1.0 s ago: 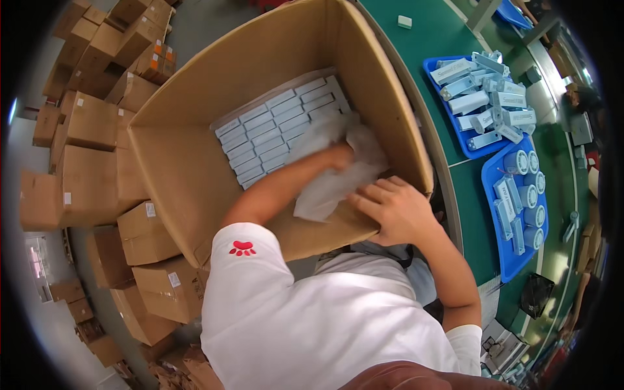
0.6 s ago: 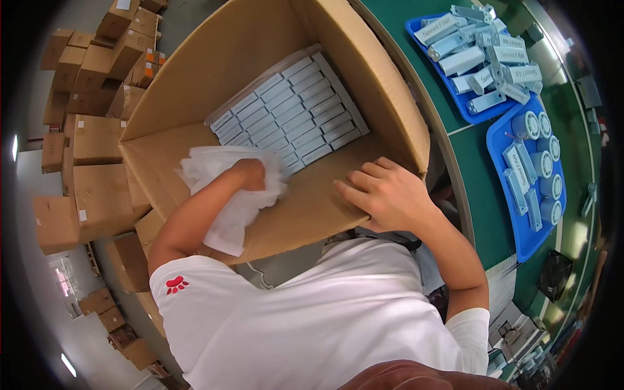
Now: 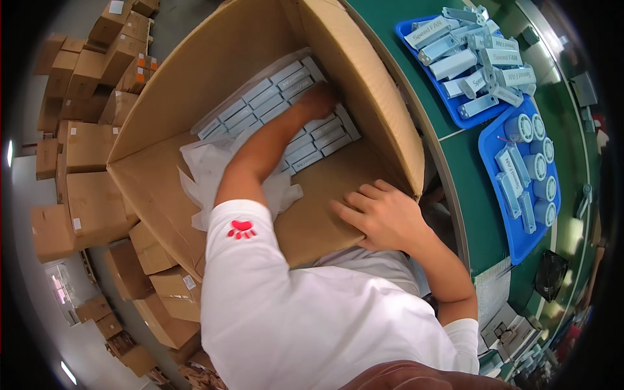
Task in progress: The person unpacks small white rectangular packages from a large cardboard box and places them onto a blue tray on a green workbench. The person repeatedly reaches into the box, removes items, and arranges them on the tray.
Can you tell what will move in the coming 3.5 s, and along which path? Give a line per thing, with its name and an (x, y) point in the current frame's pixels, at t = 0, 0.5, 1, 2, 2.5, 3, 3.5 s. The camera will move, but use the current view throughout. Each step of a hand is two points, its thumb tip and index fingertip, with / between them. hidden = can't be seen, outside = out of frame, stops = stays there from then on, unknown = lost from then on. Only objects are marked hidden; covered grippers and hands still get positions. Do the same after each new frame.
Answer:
bunch of small white rectangular packages: (318, 113) (325, 108) (335, 102) (310, 64) (337, 112) hidden hidden
left hand: (328, 104)/(335, 95) (334, 111)/(341, 103) (331, 105)/(337, 98) (318, 67)/(295, 64) (343, 116)/(329, 111) (338, 124)/(331, 115) (324, 128)/(322, 123)
right hand: (360, 235)/(339, 205) (360, 239)/(337, 207) (361, 240)/(340, 209) (356, 234)/(337, 209) (358, 232)/(337, 206) (340, 225)/(331, 203) (335, 220)/(326, 199)

